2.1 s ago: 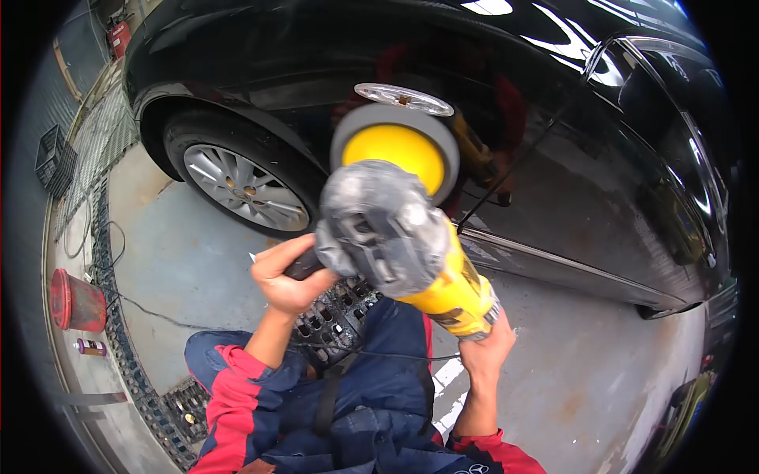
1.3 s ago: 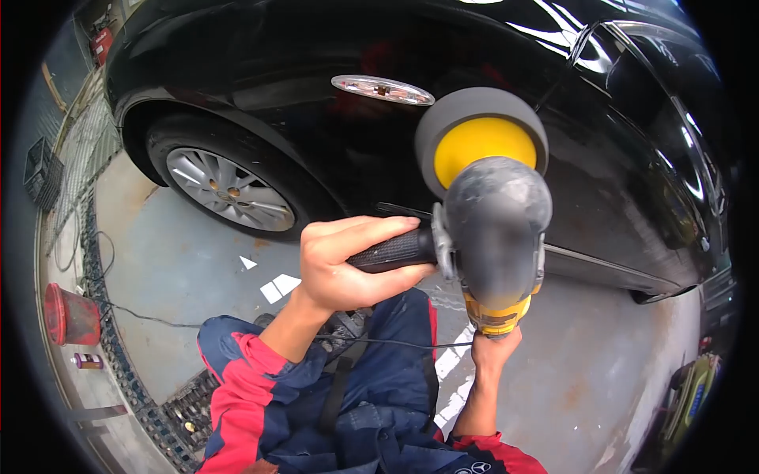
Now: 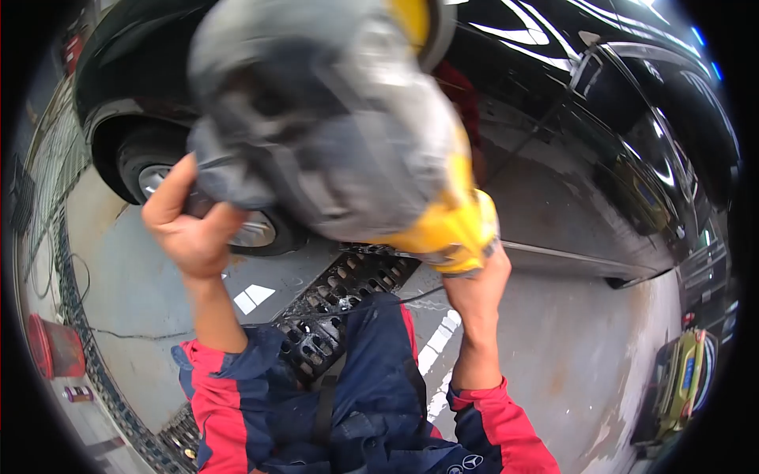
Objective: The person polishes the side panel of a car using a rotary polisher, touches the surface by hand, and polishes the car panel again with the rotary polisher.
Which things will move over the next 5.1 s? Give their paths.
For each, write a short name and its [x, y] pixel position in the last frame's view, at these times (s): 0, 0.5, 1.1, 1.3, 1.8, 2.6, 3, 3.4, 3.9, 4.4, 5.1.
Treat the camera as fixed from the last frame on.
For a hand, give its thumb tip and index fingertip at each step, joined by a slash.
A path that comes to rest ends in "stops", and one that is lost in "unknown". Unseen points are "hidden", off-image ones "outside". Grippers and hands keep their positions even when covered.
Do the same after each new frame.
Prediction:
yellow and grey rotary polisher: [362, 136] [470, 151] [418, 158] [439, 161] [469, 162] [451, 175] [497, 178] [410, 129] [253, 135] [439, 141] [465, 226]
left hand: [245, 198]/[219, 149] [388, 220]/[363, 148] [317, 197]/[290, 143] [352, 194]/[329, 137] [417, 193]/[394, 129] [404, 219]/[385, 162] [484, 235]/[473, 180] [321, 190]/[303, 137] [157, 188]/[163, 177] [334, 185]/[309, 141] [431, 283]/[414, 251]
right hand: [437, 248]/[460, 218] [480, 281]/[489, 263] [474, 280]/[490, 245] [475, 288]/[490, 257] [479, 287]/[492, 260] [472, 287]/[486, 257] [467, 294]/[476, 275] [456, 271]/[466, 244] [413, 251]/[425, 220] [486, 295]/[495, 270] [477, 315]/[480, 293]

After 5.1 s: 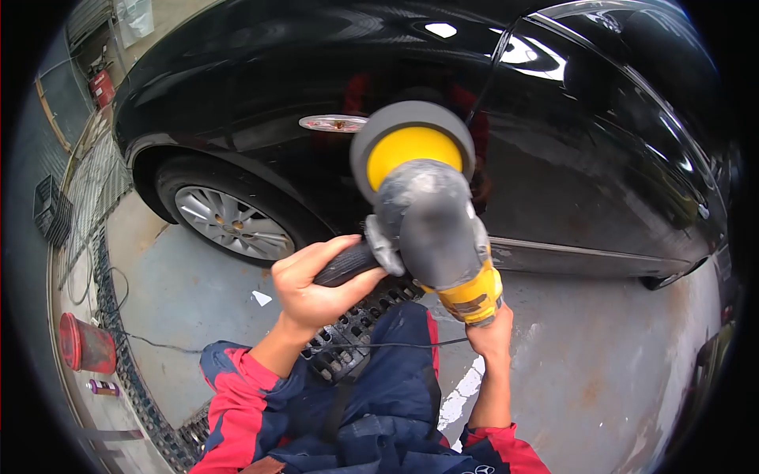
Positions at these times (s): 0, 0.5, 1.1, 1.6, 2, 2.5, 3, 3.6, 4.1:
yellow and grey rotary polisher: [432, 223] [428, 216] [399, 209] [456, 204] [434, 152] [255, 162] [260, 171] [394, 182] [466, 235]
left hand: [375, 268]/[352, 237] [374, 260]/[352, 228] [340, 255]/[314, 226] [379, 253]/[360, 216] [336, 208]/[316, 164] [183, 201]/[183, 196] [178, 209]/[177, 197] [316, 227]/[296, 188] [391, 272]/[374, 245]
right hand: [467, 315]/[470, 293] [466, 315]/[470, 296] [449, 311]/[454, 284] [455, 302]/[463, 284] [438, 263]/[449, 248] [371, 250]/[380, 211] [364, 256]/[378, 228] [440, 288]/[458, 266] [468, 324]/[479, 309]

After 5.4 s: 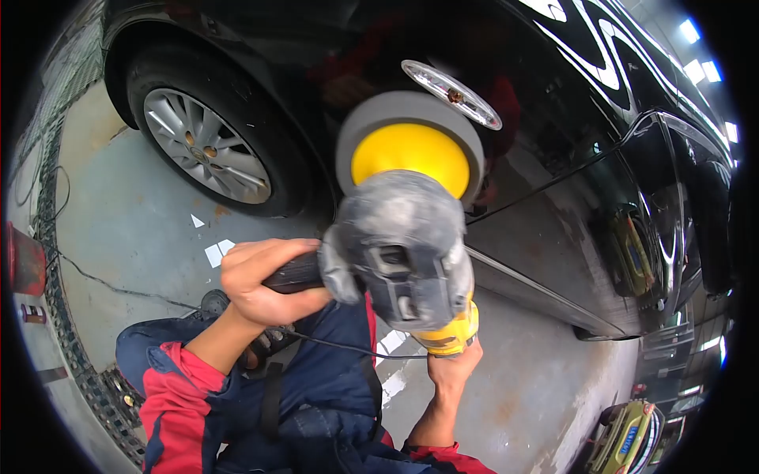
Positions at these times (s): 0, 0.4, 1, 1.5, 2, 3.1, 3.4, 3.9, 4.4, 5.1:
yellow and grey rotary polisher: [409, 239] [452, 249] [546, 251] [557, 256] [556, 241] [484, 148] [528, 224] [404, 252] [491, 246] [493, 239]
left hand: [334, 284]/[313, 244] [380, 295]/[364, 252] [462, 275]/[461, 232] [472, 279]/[470, 233] [494, 274]/[501, 224] [391, 177]/[374, 92] [490, 274]/[500, 225] [356, 284]/[345, 252] [443, 296]/[450, 252] [454, 311]/[450, 261]
right hand: [428, 330]/[449, 314] [438, 334]/[455, 320] [478, 344]/[489, 335] [478, 340]/[491, 329] [474, 330]/[483, 320] [458, 287]/[477, 265] [453, 323]/[471, 304] [421, 320]/[444, 305] [446, 336]/[461, 319] [468, 353]/[477, 337]

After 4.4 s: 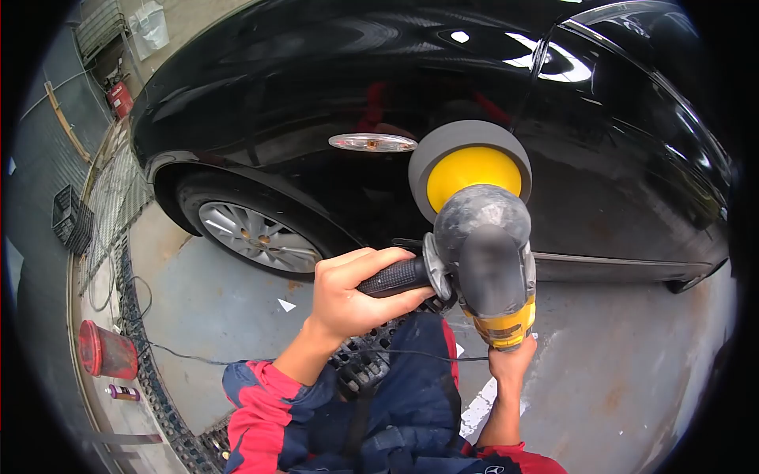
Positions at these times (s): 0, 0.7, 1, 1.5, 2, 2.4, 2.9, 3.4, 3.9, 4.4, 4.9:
yellow and grey rotary polisher: [484, 239] [465, 233] [478, 230] [326, 227] [501, 233] [446, 256] [454, 252] [351, 344] [352, 348] [356, 341] [358, 343]
left hand: [416, 290]/[403, 255] [400, 294]/[376, 258] [407, 299]/[382, 262] [242, 269]/[240, 260] [445, 290]/[429, 258] [391, 297]/[378, 272] [395, 297]/[382, 269] [331, 389]/[335, 356] [341, 389]/[345, 361] [347, 384]/[347, 357] [350, 382]/[349, 359]
right hand: [491, 335]/[501, 315] [505, 344]/[509, 327] [510, 347]/[513, 330] [474, 328]/[475, 308] [510, 335]/[516, 316] [495, 325]/[509, 303] [495, 327]/[509, 307] [437, 350]/[441, 333] [434, 227]/[450, 235] [424, 152]/[439, 170] [422, 150]/[437, 165]

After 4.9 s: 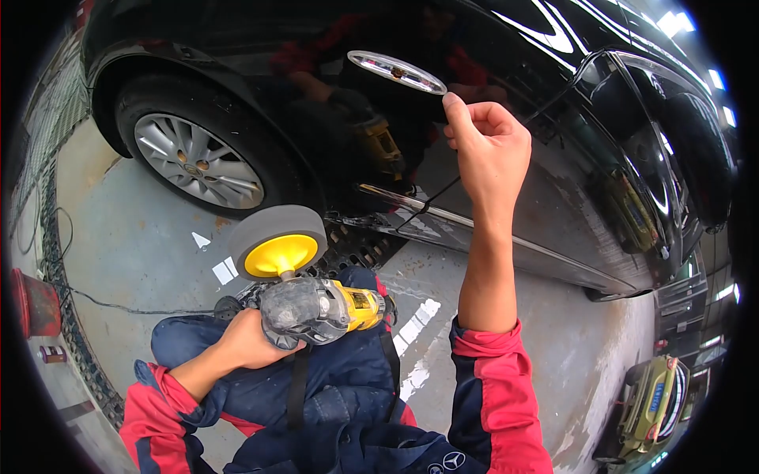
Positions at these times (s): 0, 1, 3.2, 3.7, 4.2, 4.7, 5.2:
yellow and grey rotary polisher: [311, 299] hidden [308, 299] [309, 298] [310, 297] [344, 276] [458, 213]
right hand: [451, 99]/[455, 120] [453, 98]/[454, 119] [452, 99]/[455, 119] [454, 98]/[456, 118] [460, 103]/[460, 120] [370, 326]/[387, 292] [433, 287]/[455, 268]

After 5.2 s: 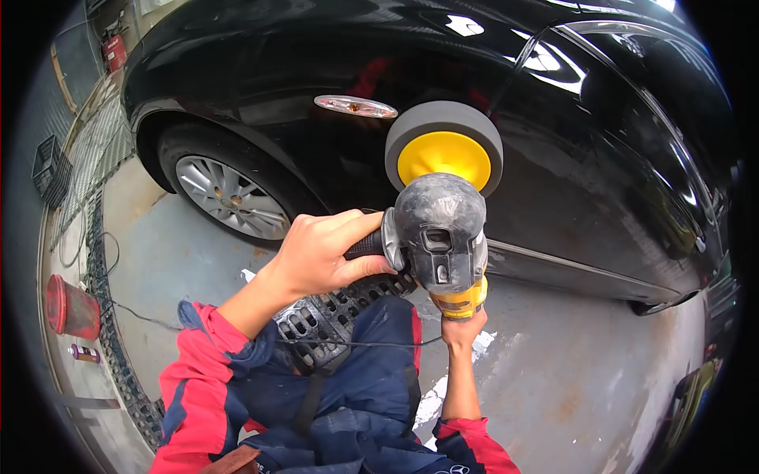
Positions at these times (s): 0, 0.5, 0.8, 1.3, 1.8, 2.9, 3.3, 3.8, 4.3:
yellow and grey rotary polisher: [444, 225] [395, 234] [463, 201] [338, 139] [397, 153] [469, 198] [336, 166] [344, 174] [398, 221]
left hand: [388, 271]/[387, 220] [350, 272]/[342, 238] [398, 250]/[392, 192] [255, 169]/[257, 139] [323, 190]/[315, 146] [426, 251]/[410, 190] [265, 200]/[260, 173] [282, 215]/[274, 191] [353, 271]/[339, 225]
right hand: [439, 303]/[461, 284] [441, 313]/[459, 294] [456, 312]/[470, 295] [411, 246]/[427, 216] [440, 271]/[453, 247] [449, 301]/[458, 286] [423, 275]/[427, 244] [435, 289]/[441, 259] [424, 299]/[437, 278]

